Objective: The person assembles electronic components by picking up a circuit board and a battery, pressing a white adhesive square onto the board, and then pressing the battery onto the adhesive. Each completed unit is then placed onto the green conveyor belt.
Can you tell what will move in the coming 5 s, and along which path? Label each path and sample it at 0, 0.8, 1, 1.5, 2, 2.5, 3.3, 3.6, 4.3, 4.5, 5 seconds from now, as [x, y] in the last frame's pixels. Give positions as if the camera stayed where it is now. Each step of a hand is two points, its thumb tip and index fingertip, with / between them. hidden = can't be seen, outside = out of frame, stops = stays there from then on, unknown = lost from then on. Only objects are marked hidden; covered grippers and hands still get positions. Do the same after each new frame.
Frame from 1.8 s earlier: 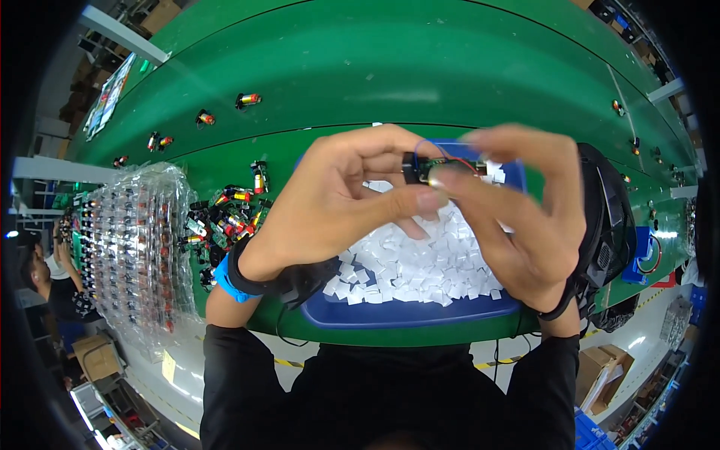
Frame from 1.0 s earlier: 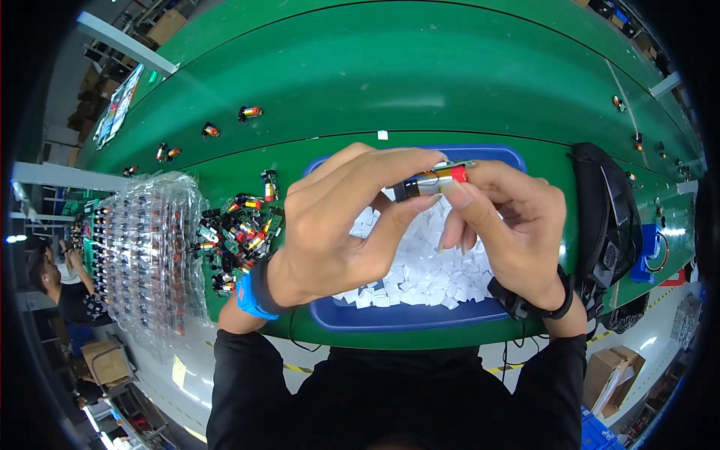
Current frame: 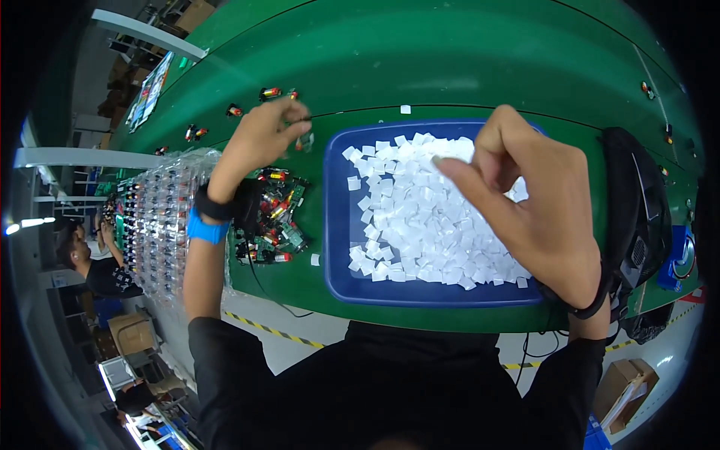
battery and circuit board unit: [304, 138] [440, 135] [439, 123] [442, 134] [444, 125] [444, 122] [435, 132] [435, 130] [426, 118] [439, 128] [435, 132]
left hand: [316, 127]/[311, 119] [421, 167]/[432, 125] [416, 147]/[425, 135] [414, 124]/[437, 136] [426, 137]/[436, 148] [424, 141]/[436, 125] [430, 159]/[445, 127] [435, 166]/[445, 117] [439, 151]/[440, 102] [439, 157]/[440, 105] [436, 155]/[437, 109]
right hand: [461, 160]/[492, 167] [463, 163]/[459, 125] [469, 155]/[467, 117] [472, 158]/[468, 119] [482, 150]/[477, 129] [498, 137]/[501, 98] [473, 156]/[469, 131] [480, 156]/[468, 133] [491, 163]/[504, 131] [457, 176]/[476, 142] [453, 168]/[466, 150]

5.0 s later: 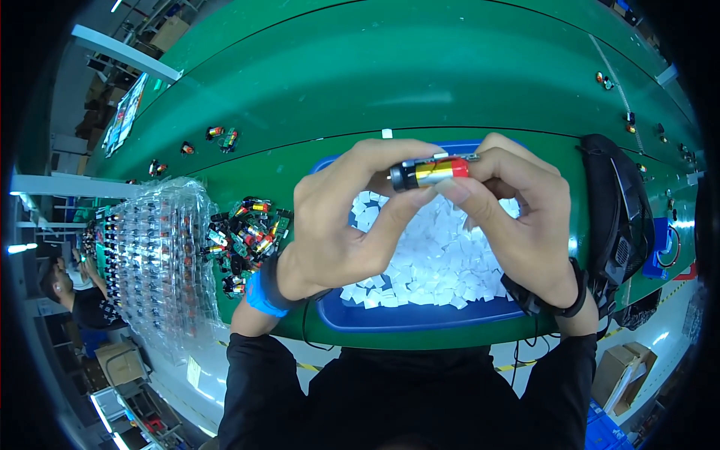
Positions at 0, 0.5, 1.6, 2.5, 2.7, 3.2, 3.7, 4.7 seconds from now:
battery and circuit board unit: [430, 172] [437, 181] [322, 96] [274, 121] stops
battery and circuit board unit: hidden hidden hidden [378, 226] [430, 182] [450, 138] [449, 143] [445, 138]
white adhesive backing square: hidden hidden hidden hidden hidden [462, 159] [464, 164] [515, 145]
left hand: [426, 188]/[427, 140] [430, 187]/[443, 172] [329, 100]/[312, 107] [378, 234]/[377, 200] [441, 199]/[453, 152] [421, 177]/[439, 164] [429, 136]/[441, 162] [439, 174]/[433, 134]
right hand: [445, 200]/[456, 179] [451, 205]/[451, 163] [468, 190]/[462, 141] [439, 227]/[461, 206] [449, 199]/[453, 152] [476, 153]/[473, 125] [478, 152]/[475, 116] [520, 153]/[524, 118]

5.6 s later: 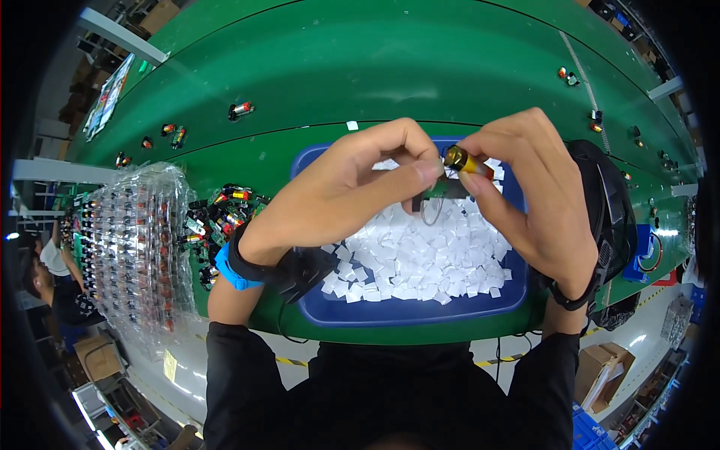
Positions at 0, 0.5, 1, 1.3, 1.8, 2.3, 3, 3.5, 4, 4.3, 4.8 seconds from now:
battery and circuit board unit: [456, 171] [428, 174] [359, 205] [374, 201] [487, 163] [568, 167] [493, 148] [368, 93] [291, 90] stops
battery and circuit board unit: hidden hidden hidden hidden hidden hidden hidden hidden hidden [282, 169] [455, 146]
left hand: [437, 176]/[436, 175] [408, 183]/[414, 172] [410, 136]/[434, 146] [422, 187]/[443, 167] [439, 182]/[446, 125] [432, 184]/[436, 120] [418, 170]/[441, 135] [380, 98]/[369, 90] [273, 205]/[252, 185] [284, 179]/[272, 159] [445, 170]/[437, 114]
right hand: [475, 175]/[469, 145] [463, 189]/[462, 156] [457, 206]/[460, 183] [462, 204]/[465, 181] [477, 191]/[503, 157] [464, 186]/[468, 154] [457, 165]/[461, 157] [463, 181]/[472, 154] [467, 203]/[474, 176] [450, 215]/[456, 184] [478, 173]/[492, 159]

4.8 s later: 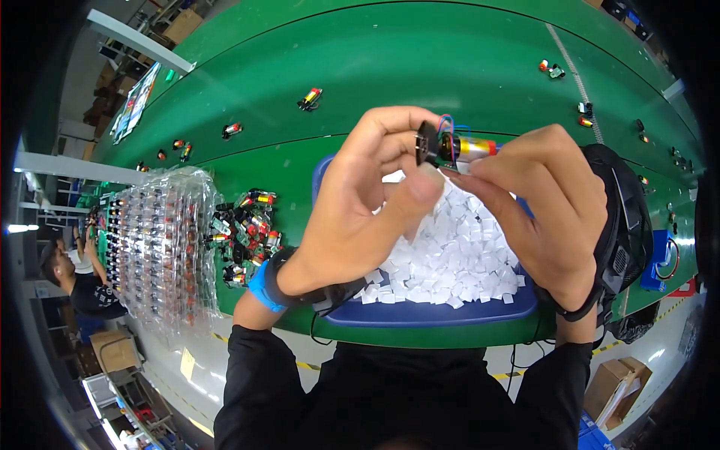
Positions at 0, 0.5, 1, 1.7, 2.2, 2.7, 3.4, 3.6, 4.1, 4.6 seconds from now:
battery and circuit board unit: [454, 147] [453, 145] [444, 143] [462, 159] [452, 157] [445, 171] [446, 160] [449, 156] [437, 168] [443, 163]
left hand: [443, 168]/[437, 119] [442, 170]/[429, 121] [445, 172]/[428, 136] [438, 160]/[444, 137] [427, 193]/[437, 124] [427, 205]/[437, 147] [428, 181]/[431, 133] [434, 175]/[434, 127] [427, 194]/[435, 146] [436, 183]/[437, 140]
right hand: [479, 173]/[488, 157] [481, 163]/[487, 154] [464, 174]/[458, 147] [475, 167]/[477, 132] [472, 172]/[471, 139] [466, 177]/[469, 144] [473, 181]/[472, 151] [471, 178]/[471, 145] [461, 187]/[457, 153] [469, 183]/[474, 149]

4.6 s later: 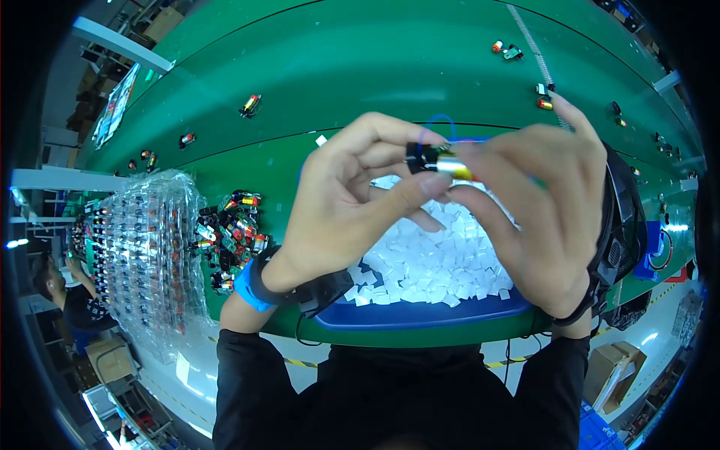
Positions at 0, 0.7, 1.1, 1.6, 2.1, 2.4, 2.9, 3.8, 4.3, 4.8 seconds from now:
battery and circuit board unit: [441, 163] [439, 178] [445, 167] [288, 118] [239, 121] stops
battery and circuit board unit: hidden hidden hidden hidden [251, 188] [385, 174] [431, 163] [447, 144] [458, 146] [447, 158]
left hand: [436, 188]/[436, 139] [430, 200]/[433, 148] [420, 176]/[436, 141] [297, 107]/[287, 103] [255, 195]/[243, 184] [375, 193]/[378, 135] [421, 195]/[431, 135] [401, 135]/[413, 121] [421, 179]/[432, 121] [422, 181]/[430, 125]
right hand: [472, 187]/[481, 153] [455, 202]/[461, 172] [447, 179]/[442, 159] [438, 254]/[442, 202] [441, 249]/[446, 195] [436, 219]/[448, 177] [465, 190]/[475, 172] [485, 175]/[478, 163] [493, 168]/[502, 146] [476, 179]/[481, 146]

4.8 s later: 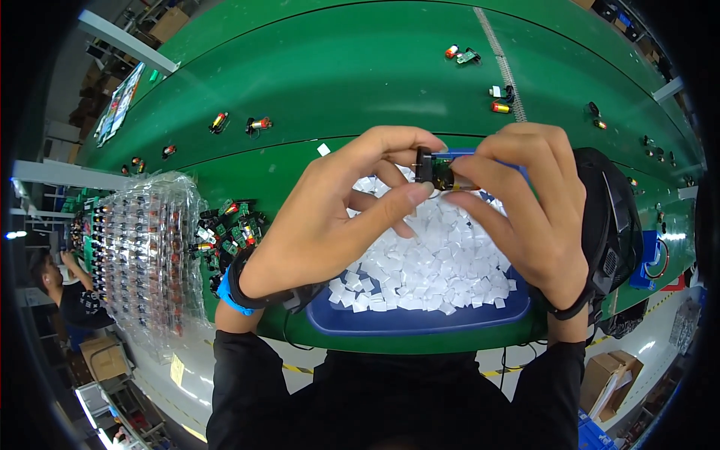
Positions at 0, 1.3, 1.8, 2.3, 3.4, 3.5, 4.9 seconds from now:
battery and circuit board unit: [443, 171] [448, 178] [440, 183] [435, 203] [420, 204] [415, 205] [346, 98]
left hand: [420, 191]/[429, 139] [442, 210]/[449, 158] [435, 206]/[438, 150] [442, 229]/[446, 168] [436, 219]/[441, 180] [433, 220]/[438, 185] [441, 185]/[433, 157]
right hand: [470, 191]/[475, 160] [473, 207]/[459, 176] [456, 213]/[470, 183] [445, 225]/[479, 200] [445, 234]/[464, 204] [446, 236]/[462, 207] [456, 201]/[471, 176]

